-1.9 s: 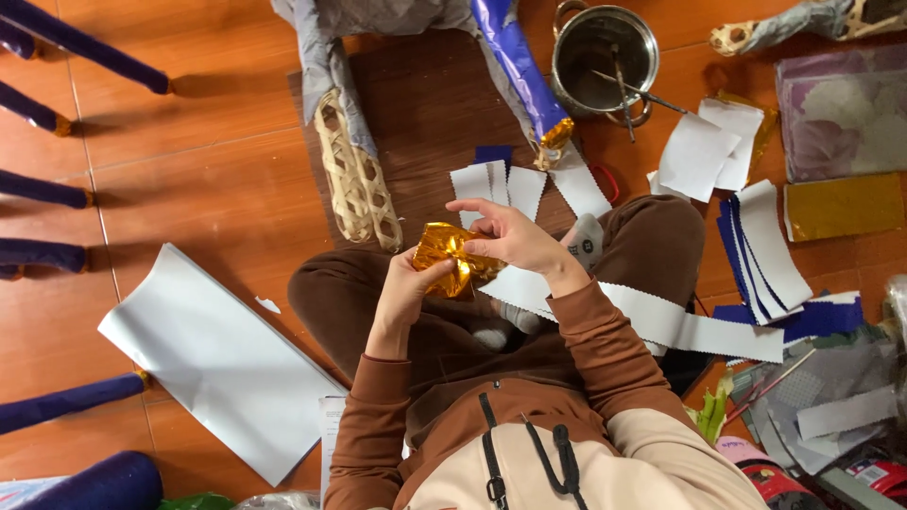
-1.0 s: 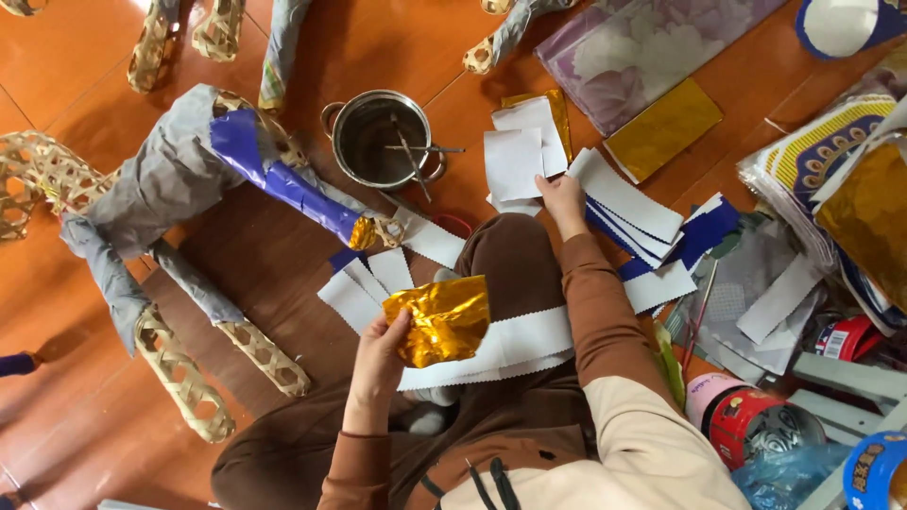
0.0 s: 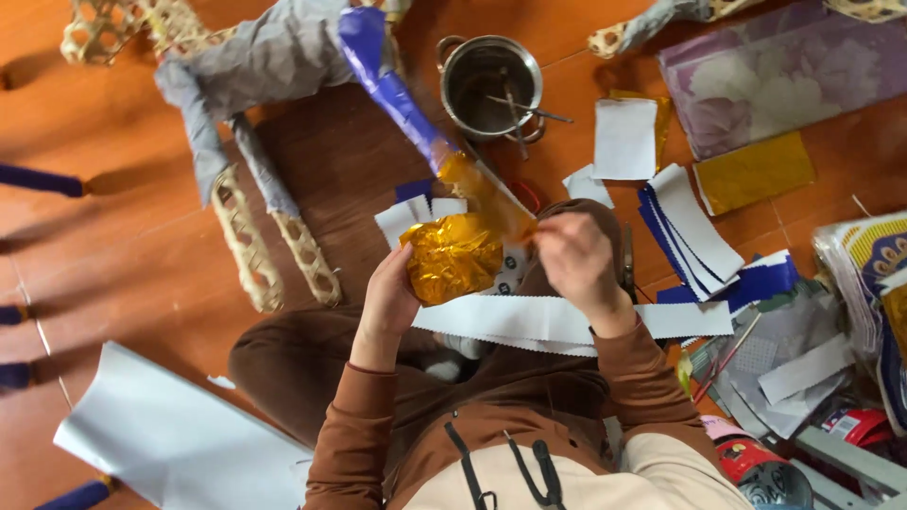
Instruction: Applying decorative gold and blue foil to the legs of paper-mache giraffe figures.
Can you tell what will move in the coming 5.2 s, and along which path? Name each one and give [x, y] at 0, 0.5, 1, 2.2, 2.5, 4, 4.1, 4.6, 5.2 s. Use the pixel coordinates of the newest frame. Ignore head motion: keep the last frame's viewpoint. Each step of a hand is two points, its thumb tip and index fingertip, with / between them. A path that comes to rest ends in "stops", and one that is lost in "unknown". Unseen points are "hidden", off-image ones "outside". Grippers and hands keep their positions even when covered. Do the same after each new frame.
gold foil square with white backing: [489, 195] [421, 265] [392, 278] [335, 285] [277, 298] [334, 277] [345, 274] [340, 277] [332, 283]
left hand: [406, 246]/[422, 235] [395, 251]/[404, 241] [382, 271]/[389, 265] [309, 284]/[327, 272] [318, 291]/[329, 275] [348, 252]/[312, 219] [348, 253]/[315, 221] stops
right hand: [531, 232]/[530, 236] [481, 269]/[476, 274] [432, 257]/[416, 255] [355, 325]/[329, 297] [311, 285]/[314, 280] [332, 225]/[329, 229] [360, 227]/[348, 220] [351, 263]/[368, 262] [348, 271]/[344, 239]

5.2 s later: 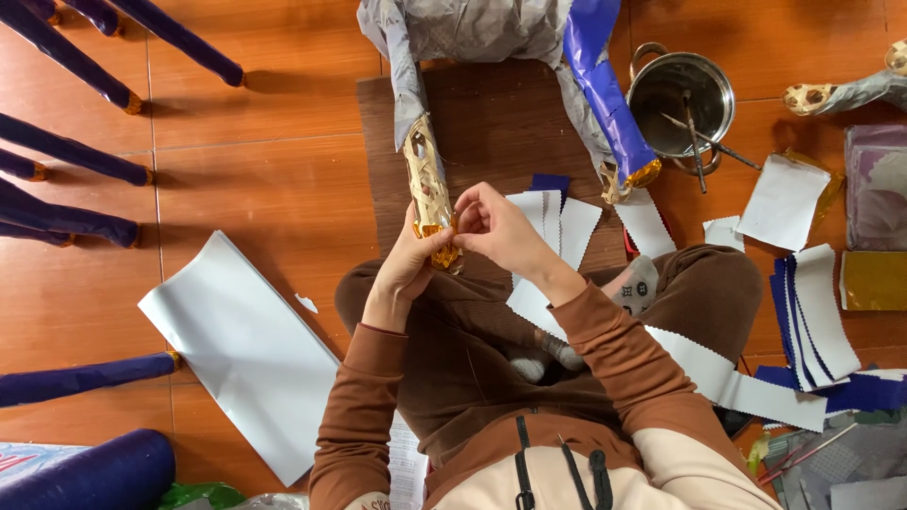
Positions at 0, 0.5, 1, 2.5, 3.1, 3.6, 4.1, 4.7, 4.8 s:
woven giraffe figure partly covered in grey and blue paper: [479, 25] [471, 30] [496, 47] outside [495, 18] [478, 30] [491, 34] [488, 51] [492, 52]
gold foil square with white backing: [442, 248] [442, 250] [434, 254] [434, 271] [448, 264] [441, 273] [453, 276] [458, 281] [459, 281]
long blue foil strip with white backing: [683, 357] [683, 357] [683, 357] [731, 232] [731, 245] [572, 231] [541, 229] [529, 235] [518, 246]
left hand: [454, 230]/[428, 186] [451, 218]/[437, 202] [446, 227]/[432, 204] [435, 244]/[432, 230] [410, 213]/[437, 207] [435, 260]/[421, 251] [435, 261]/[419, 229] [463, 263]/[428, 237] [466, 267]/[430, 237]
right hand: [452, 241]/[457, 209] [453, 230]/[439, 214] [449, 263]/[441, 212] [621, 118]/[615, 121] [592, 159]/[570, 129] [448, 264]/[423, 238] [475, 244]/[482, 248] [453, 240]/[444, 241] [441, 237]/[437, 241]

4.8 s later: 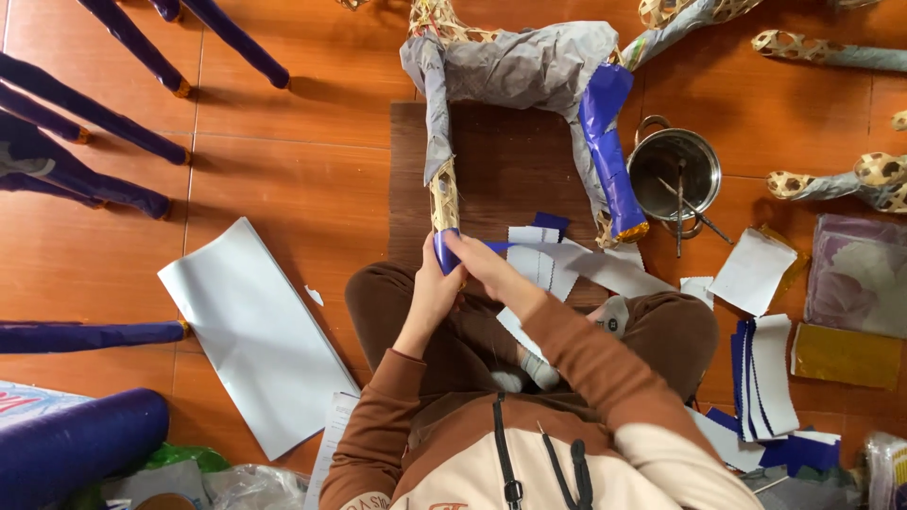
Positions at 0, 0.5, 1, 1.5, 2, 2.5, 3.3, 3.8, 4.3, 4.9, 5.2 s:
gold foil square with white backing: [457, 278] [461, 282] [454, 283] [448, 284] [454, 286] [439, 297] [439, 296] [439, 305] [434, 306] [436, 311] [442, 314]
long blue foil strip with white backing: [517, 249] [451, 252] [420, 127] [458, 214] [453, 221] [349, 138] [455, 214] [428, 224] [468, 167] [439, 208] [440, 252]
left hand: [465, 265]/[433, 235] [448, 256]/[409, 222] [488, 175]/[498, 143] [467, 234]/[432, 211] [472, 244]/[428, 209] [418, 142]/[395, 110] [459, 225]/[414, 186] [441, 202]/[390, 172] [463, 158]/[434, 123] [450, 199]/[408, 164] [461, 213]/[421, 165]
right hand: [444, 235]/[439, 239] [430, 242]/[435, 238] [427, 248]/[450, 227] [455, 226]/[465, 241] [424, 214]/[426, 216] [423, 233]/[441, 190] [464, 206]/[458, 210] [423, 190]/[424, 191] [439, 185]/[444, 190] [468, 185]/[457, 191] [418, 163]/[421, 169]

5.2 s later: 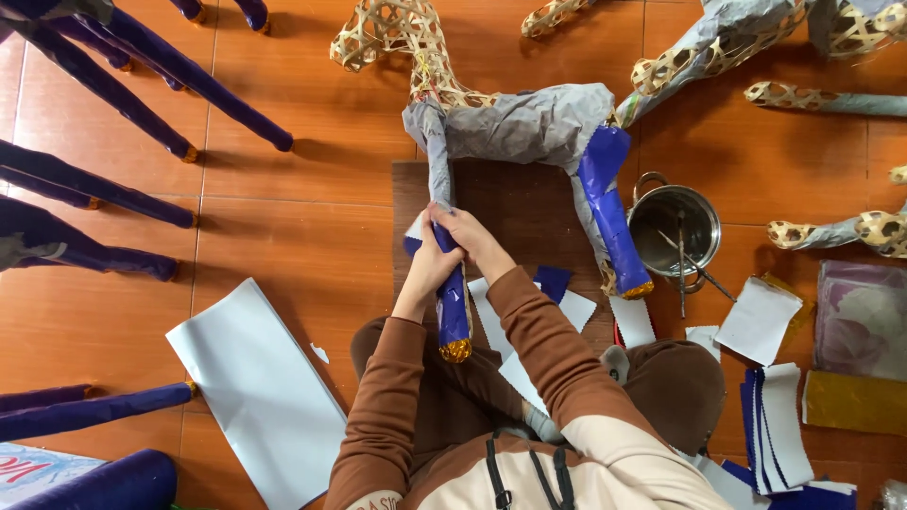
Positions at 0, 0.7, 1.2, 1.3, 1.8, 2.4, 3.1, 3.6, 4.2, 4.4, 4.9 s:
woven giraffe figure partly covered in grey and blue paper: [513, 127] [511, 122] [510, 112] [511, 114] [513, 114] [514, 115] [522, 111] [505, 112] [505, 124] stops
gold foil square with white backing: [455, 350] [450, 352] [450, 347] [445, 346] [447, 344] [455, 347] [450, 347] [448, 345] [439, 341] [439, 337] [451, 334]
long blue foil strip with white backing: [451, 290] [444, 272] [445, 253] [443, 254] [444, 255] [449, 265] [446, 261] [437, 260] [433, 259] [432, 256] [441, 257]
thin wooden glue brush: [682, 266] [682, 266] [682, 266] [682, 266] [682, 266] [682, 266] [682, 266] [697, 218] [686, 230] [692, 229] [564, 201]
left hand: [470, 252]/[431, 209] [422, 148]/[393, 109] [442, 190]/[432, 198] [444, 192]/[431, 197] [454, 196]/[433, 192] [454, 206]/[435, 191] [429, 182]/[433, 174] [411, 191]/[420, 200] [406, 194]/[416, 210] [407, 189]/[416, 202] [385, 179]/[427, 182]
right hand: [429, 207]/[431, 212] [420, 223]/[449, 181] [452, 199]/[451, 213] [452, 196]/[453, 208] [451, 186]/[459, 193] [423, 188]/[436, 201] [424, 182]/[436, 172] [660, 230]/[656, 231] [660, 254]/[671, 243] [663, 264]/[664, 242] [601, 250]/[580, 224]

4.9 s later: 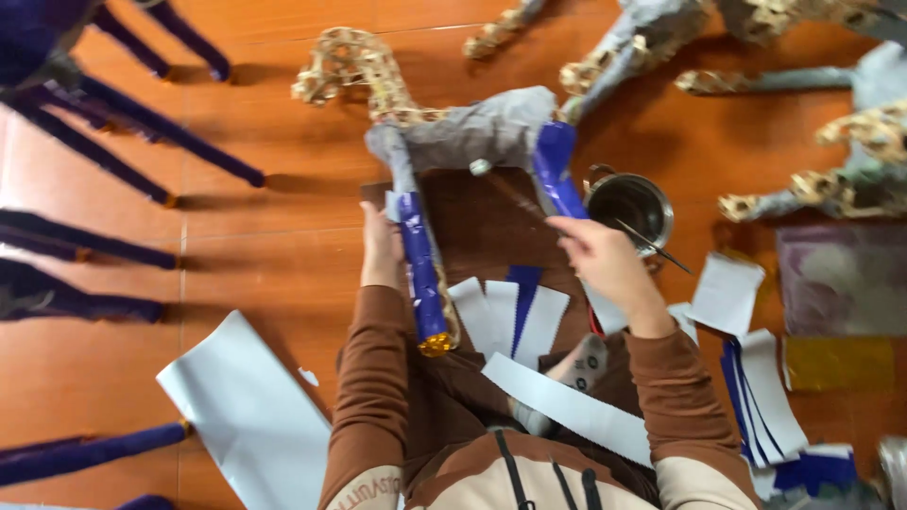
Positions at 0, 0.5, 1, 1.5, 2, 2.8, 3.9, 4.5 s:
woven giraffe figure partly covered in grey and blue paper: [471, 133] [471, 136] [474, 143] [492, 141] [485, 136] [365, 53] [384, 155] [384, 155]
gold foil square with white backing: [437, 344] [442, 344] [443, 349] [443, 363] [450, 357] [516, 290] [441, 331] [441, 331]
long blue foil strip with white backing: [421, 269] [424, 268] [431, 278] [433, 276] [435, 271] [483, 184] [473, 252] [473, 252]
thin wooden glue brush: [517, 195] [403, 231] [631, 242] [643, 243] stops
gold foil square with white backing: [724, 293] [724, 293] [724, 293] [724, 293] [724, 293] [724, 293] [709, 270] [720, 270]
left hand: [361, 199]/[403, 199] [363, 201]/[405, 196] [431, 222]/[396, 198] [402, 182]/[404, 199] [438, 200]/[393, 175] [352, 267]/[350, 221] [394, 345]/[396, 342] [401, 337]/[403, 339]
right hand: [568, 245]/[546, 222] [440, 252]/[435, 248] [648, 274]/[644, 254] [443, 287]/[441, 270] [423, 308]/[440, 269] [531, 231]/[508, 228] [666, 292]/[666, 290] [676, 293]/[675, 300]

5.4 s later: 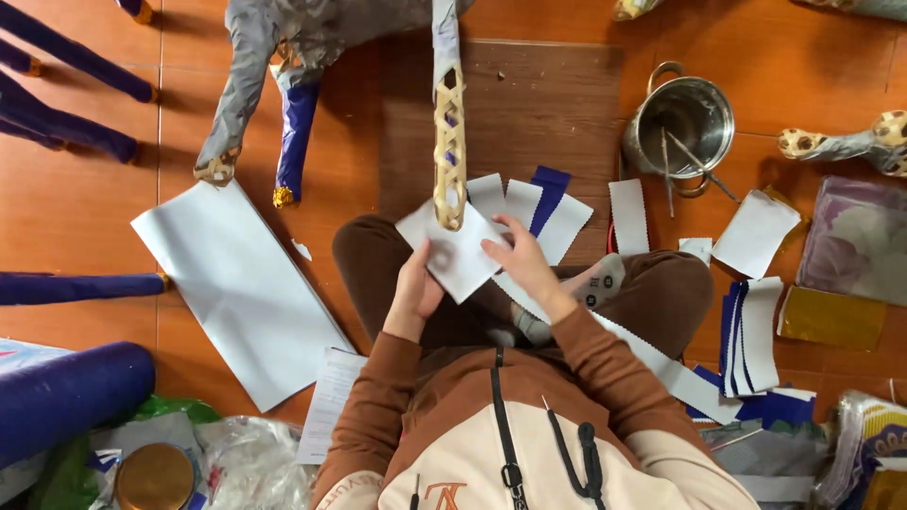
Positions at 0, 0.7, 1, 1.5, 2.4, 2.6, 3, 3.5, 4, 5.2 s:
woven giraffe figure partly covered in grey and blue paper: [347, 17] [347, 17] [347, 17] [347, 17] [352, 19] [364, 18] [365, 16] [362, 12] [356, 19] [393, 4]
long blue foil strip with white backing: [464, 169] [464, 169] [464, 169] [464, 169] [456, 156] [464, 157] [468, 157] [467, 151] [463, 157] [483, 155]
gold foil square with white backing: [453, 246] [443, 226] [441, 223] [446, 221] [464, 227] [463, 234] [463, 234] [461, 231] [455, 234] [453, 221]
long blue foil strip with white backing: [631, 350] [631, 350] [631, 350] [631, 350] [631, 350] [631, 350] [631, 350] [631, 350] [637, 349] [628, 194]
left hand: [426, 238]/[435, 235] [426, 232]/[446, 225] [450, 236]/[436, 221] [448, 225]/[432, 213] [467, 211]/[431, 168] [474, 216]/[440, 174] [474, 214]/[441, 175] [469, 206]/[443, 175] [466, 216]/[443, 181] [448, 201]/[435, 182]
right hand: [481, 244]/[490, 221] [459, 237]/[464, 234] [457, 216]/[458, 213] [459, 206]/[469, 170] [478, 208]/[481, 186] [462, 234]/[467, 228] [458, 215]/[467, 212] [454, 207]/[457, 206] [514, 283]/[522, 254] [642, 125]/[638, 125]

